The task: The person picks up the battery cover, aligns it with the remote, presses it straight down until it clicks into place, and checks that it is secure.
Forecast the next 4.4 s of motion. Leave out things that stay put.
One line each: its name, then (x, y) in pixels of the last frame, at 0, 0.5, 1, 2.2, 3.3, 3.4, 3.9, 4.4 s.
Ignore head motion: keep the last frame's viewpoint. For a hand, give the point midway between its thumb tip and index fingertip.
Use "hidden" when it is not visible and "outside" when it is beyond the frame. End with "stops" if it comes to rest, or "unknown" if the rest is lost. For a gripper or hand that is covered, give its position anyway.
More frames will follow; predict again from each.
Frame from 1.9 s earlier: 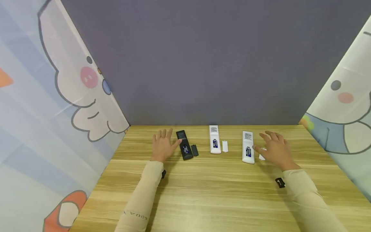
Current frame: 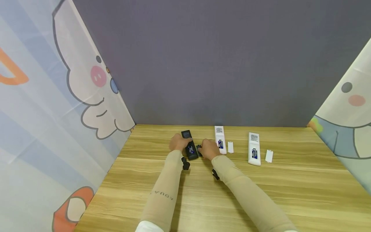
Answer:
black battery cover: (199, 151) (199, 150) (199, 150) (199, 143) (196, 144) (196, 144) (194, 146) (193, 147)
left hand: (187, 141) (188, 142) (189, 142) (188, 138) (189, 134) stops
right hand: (200, 154) (200, 153) (200, 152) (200, 143) (198, 143) (197, 143) (196, 146) (196, 146)

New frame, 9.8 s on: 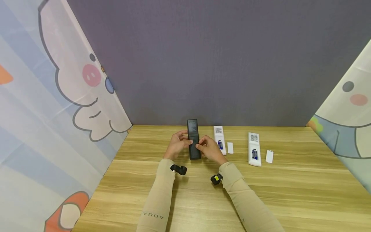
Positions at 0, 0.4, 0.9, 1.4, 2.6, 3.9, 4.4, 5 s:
left hand: (191, 137) (190, 137) (190, 137) (190, 137) (188, 144) stops

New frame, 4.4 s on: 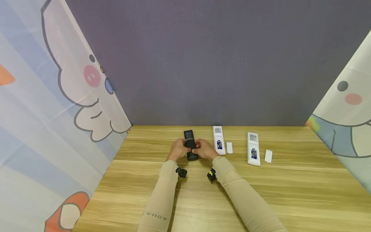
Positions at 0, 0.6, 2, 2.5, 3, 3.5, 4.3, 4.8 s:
left hand: (188, 146) (188, 144) (215, 141) (217, 141) (219, 142) (220, 141) (219, 139) (217, 137)
right hand: (193, 149) (194, 148) (233, 144) (232, 148) (232, 152) (232, 151) (233, 150) (232, 147)

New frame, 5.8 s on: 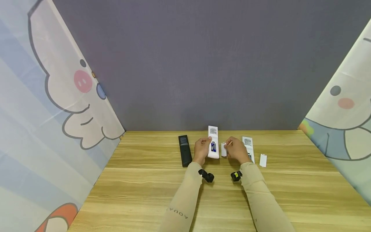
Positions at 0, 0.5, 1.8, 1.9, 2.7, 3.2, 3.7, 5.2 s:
white battery cover: (224, 150) (225, 147) (222, 143) (222, 143) (217, 145) (216, 148) stops
right hand: (227, 147) (228, 144) (226, 140) (226, 140) (221, 141) (219, 143) stops

